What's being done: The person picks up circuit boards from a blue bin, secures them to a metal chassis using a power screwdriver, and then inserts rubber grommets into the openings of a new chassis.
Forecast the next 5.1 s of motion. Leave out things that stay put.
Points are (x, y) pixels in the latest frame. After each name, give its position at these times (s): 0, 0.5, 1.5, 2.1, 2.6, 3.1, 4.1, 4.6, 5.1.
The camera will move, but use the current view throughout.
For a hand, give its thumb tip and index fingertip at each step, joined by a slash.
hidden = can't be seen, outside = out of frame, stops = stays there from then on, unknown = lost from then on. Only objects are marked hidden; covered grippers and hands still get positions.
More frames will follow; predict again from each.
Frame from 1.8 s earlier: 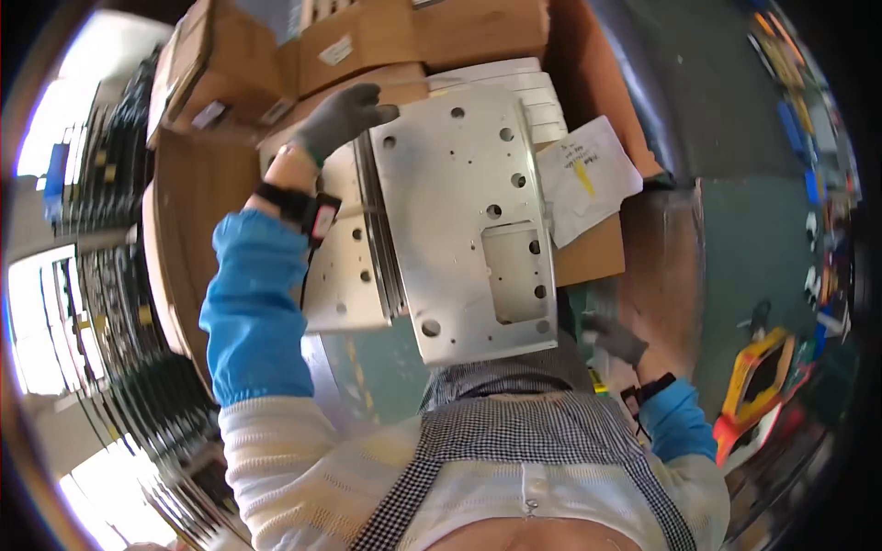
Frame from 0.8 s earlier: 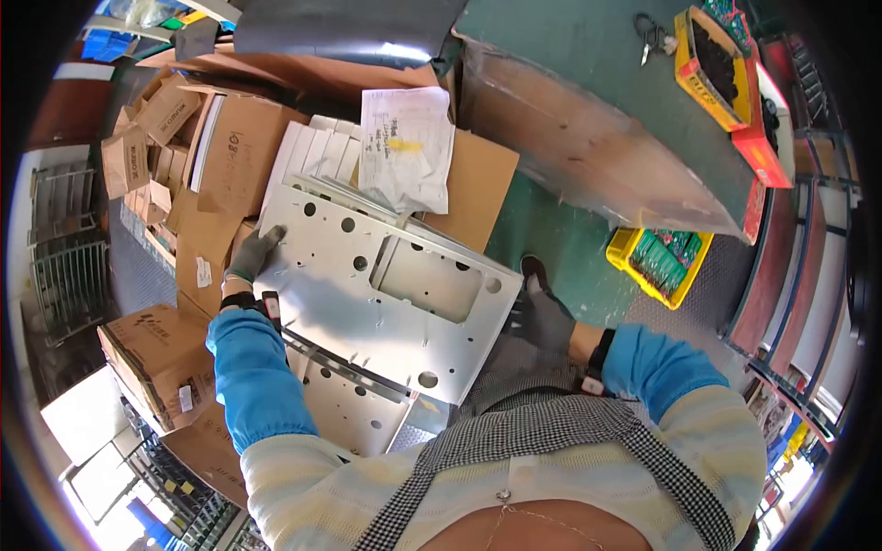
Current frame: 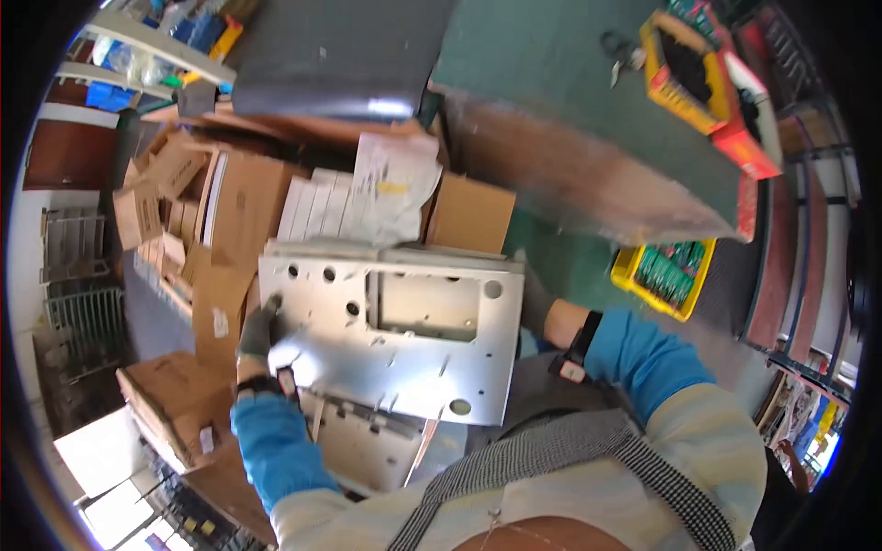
metal chassis plate with studs: (389, 331) (354, 320) (503, 19) (481, 52) (490, 50) (488, 41) (495, 4) (546, 1) (547, 3)
stack of metal chassis plates: (393, 317) (358, 281) (478, 49) (455, 77) (466, 77) (467, 66) (487, 35) (542, 32) (539, 36)
scissors: (619, 55) (619, 55) (619, 55) hidden hidden hidden (667, 34) (713, 54) (722, 11)
left hand: (277, 295)/(284, 297) (176, 355)/(194, 343) outside/(347, 1) (332, 1)/(341, 18) (308, 34)/(320, 50) (311, 26)/(320, 47) outside/(345, 16) outside/(403, 1) (366, 5)/(334, 6)
right hand: (518, 246)/(474, 263) (466, 168)/(435, 187) (614, 4)/(588, 5) (619, 53)/(611, 49) (613, 41)/(603, 37) (617, 37)/(610, 35) (645, 19)/(622, 27) (706, 52)/(680, 50) (707, 1)/(703, 7)

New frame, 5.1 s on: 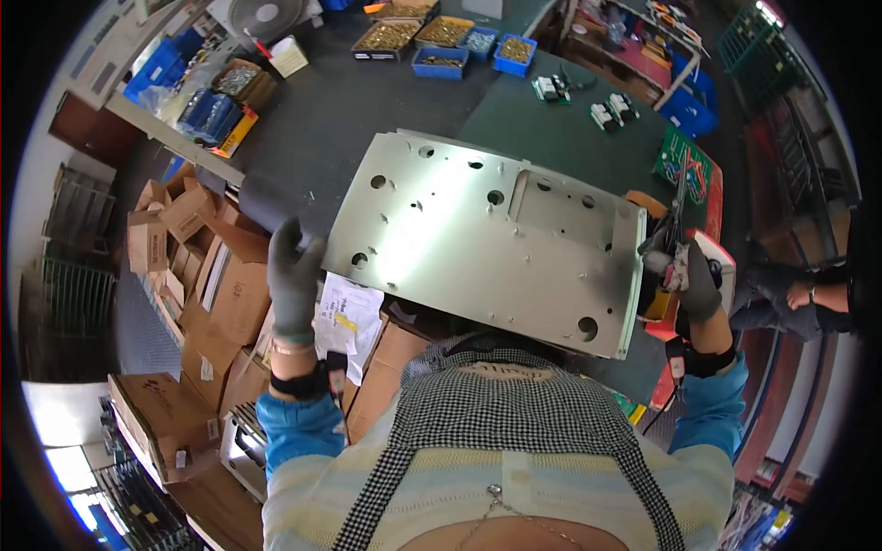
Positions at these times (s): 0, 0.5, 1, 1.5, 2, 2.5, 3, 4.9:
metal chassis plate with studs: (485, 237) (486, 245) (492, 197) (280, 217) (238, 271) (287, 175) (506, 194) (490, 242)
stack of metal chassis plates: (488, 240) (488, 240) (488, 240) (488, 240) (488, 240) (488, 240) (488, 240) (481, 271)
scissors: (673, 251) (589, 151) (702, 206) (565, 250) (603, 220) (643, 364) (626, 366) (626, 366)
left hand: (326, 245)/(308, 224) (407, 291)/(427, 279) (354, 249)/(370, 216) (241, 335)/(246, 304) (232, 360)/(237, 333) (248, 303)/(257, 273) (405, 290)/(428, 261) (339, 270)/(351, 277)
right hand: (666, 227)/(657, 236) (598, 152)/(591, 162) (698, 205)/(695, 213) (592, 260)/(594, 258) (588, 247)/(604, 230) (646, 380)/(651, 367) (702, 347)/(662, 311) (501, 382)/(486, 348)

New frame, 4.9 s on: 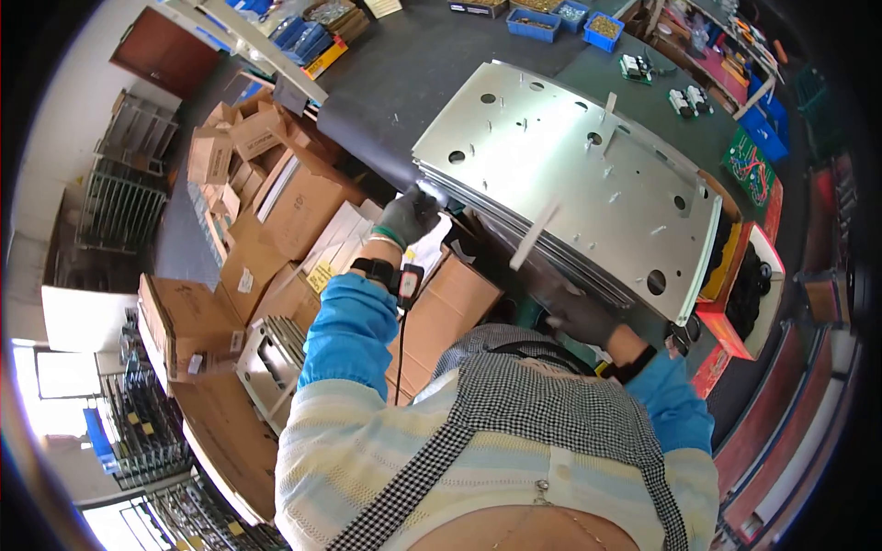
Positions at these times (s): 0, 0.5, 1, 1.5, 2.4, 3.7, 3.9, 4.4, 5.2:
metal chassis plate with studs: (568, 179) (573, 181) (573, 175) (576, 183) (582, 186) (579, 172) (579, 172) (579, 172) (700, 84)
white plastic strap: (532, 238) (464, 225) (443, 214) (458, 254) (457, 293) (507, 434) (401, 319) hidden hidden
left hand: (414, 184)/(425, 192) (435, 158)/(443, 163) (428, 185)/(435, 171) (425, 177)/(432, 172) (425, 194)/(427, 187) (530, 361)/(544, 352) (386, 319)/(389, 305) (411, 238)/(410, 244) (554, 229)/(565, 158)
right hand: (554, 324)/(547, 284) (509, 268)/(521, 262) (457, 255)/(462, 258) (432, 293)/(450, 305) (463, 308)/(472, 307) (577, 400)/(561, 406) (605, 344)/(614, 312) (670, 208)/(667, 193) (743, 76)/(723, 67)

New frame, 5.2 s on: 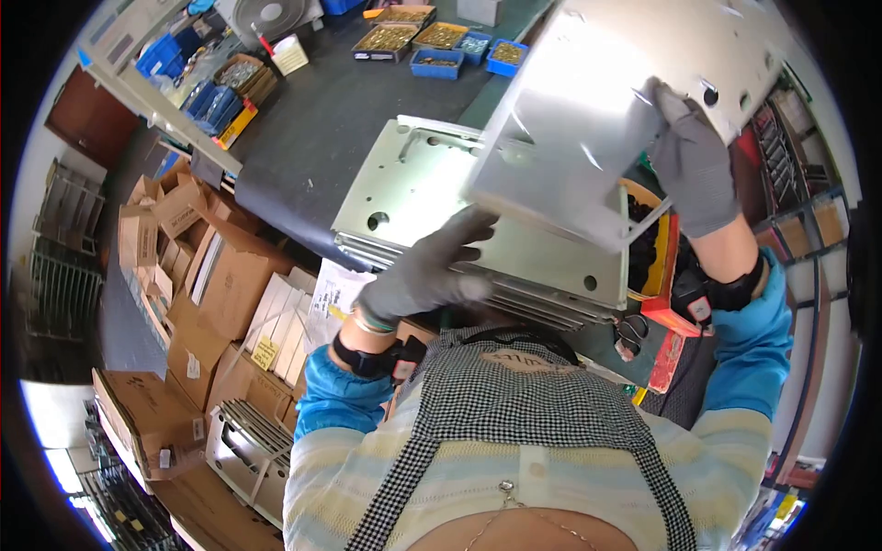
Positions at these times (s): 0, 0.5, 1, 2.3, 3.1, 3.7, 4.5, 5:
metal chassis plate with studs: (620, 103) (585, 194) (526, 207) (540, 230) (505, 215) (503, 209) (514, 212) (504, 213)
left hand: (493, 292)/(490, 209) (447, 200)/(451, 187) (418, 192)/(420, 183) (427, 195)/(424, 184) (414, 198)/(412, 186) (413, 197)/(411, 177) (419, 197)/(419, 172) (416, 196)/(413, 179)
right hand: (667, 89)/(645, 83) (609, 222)/(584, 217) (680, 285)/(683, 280) (680, 247)/(681, 229) (462, 126)/(467, 127) (456, 139)/(461, 135) (474, 147)/(466, 131) (462, 140)/(464, 134)

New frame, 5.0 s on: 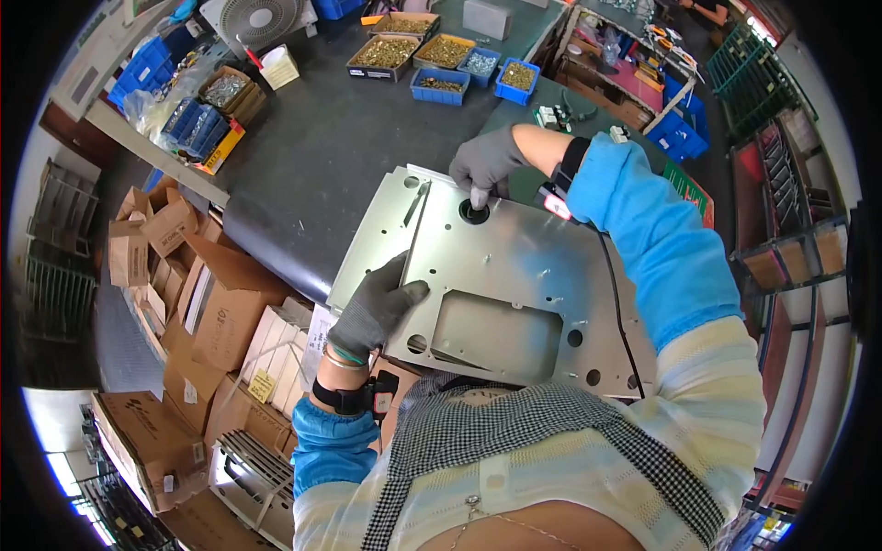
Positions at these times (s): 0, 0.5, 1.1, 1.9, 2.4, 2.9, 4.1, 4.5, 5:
metal chassis plate with studs: (517, 289) (545, 273) (544, 285) (514, 285) (495, 285) (495, 285) (504, 288) (538, 289) (537, 289)
large black rubber grommet: (474, 211) (453, 196) (450, 206) (442, 212) (433, 214) (431, 216) (437, 216) (448, 209) (450, 208)
black rubber grommet: hidden hidden hidden (603, 311) (582, 321) (580, 324) hidden (607, 307) (603, 305)
black rubber grommet: hidden hidden hidden hidden (585, 309) (583, 313) hidden (613, 295) hidden
left hand: (426, 287)/(421, 257) (416, 271)/(419, 249) (407, 285)/(411, 265) (406, 289)/(411, 266) (406, 283)/(405, 264) (406, 282)/(404, 267) (409, 286)/(411, 280) (407, 284)/(413, 266) (410, 281)/(413, 264)
right hand: (476, 208)/(478, 197) (712, 209)/(711, 206) (632, 308)/(632, 298) (607, 283)/(604, 271) (416, 333)/(427, 329) (408, 341)/(424, 333) (417, 339)/(427, 328) (614, 268)/(612, 255) (600, 314)/(604, 293)

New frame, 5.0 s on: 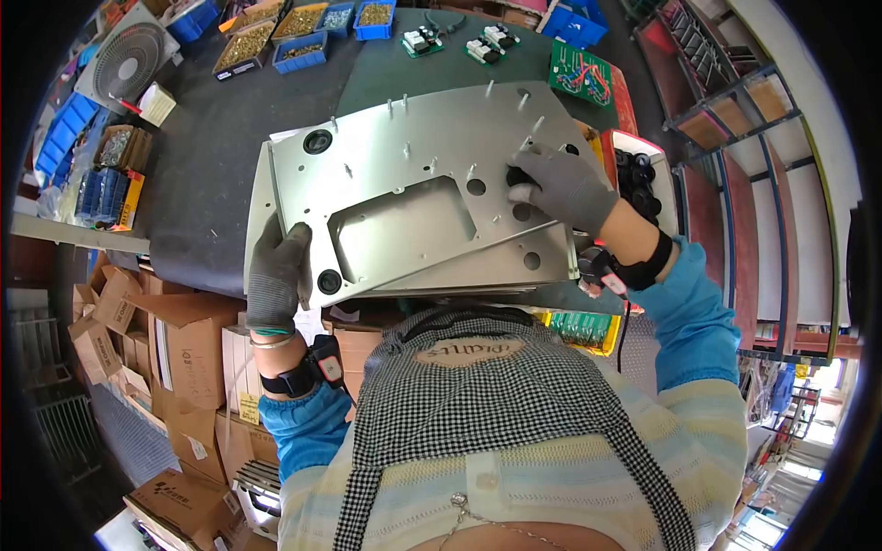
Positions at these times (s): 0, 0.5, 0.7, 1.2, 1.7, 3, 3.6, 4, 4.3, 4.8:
black rubber grommet: (329, 281) (331, 284) (332, 284) (330, 285) (329, 282) (318, 286) (320, 284) (311, 283) (306, 283) (303, 287)
black rubber grommet: (518, 178) (478, 184) (478, 186) (469, 189) (475, 188) (474, 203) (470, 202) (460, 204) (456, 212) (448, 214)
black rubber grommet: hidden hidden hidden hidden hidden hidden (521, 227) (517, 230) (508, 241) (490, 248)
right hand: (517, 187)/(515, 165) (487, 172)/(493, 171) (486, 180)/(493, 180) (482, 189)/(487, 182) (482, 182)/(494, 177) (525, 224)/(533, 217) (533, 238)/(531, 220) (529, 222)/(532, 209) (521, 233)/(530, 223) (551, 211)/(543, 209)

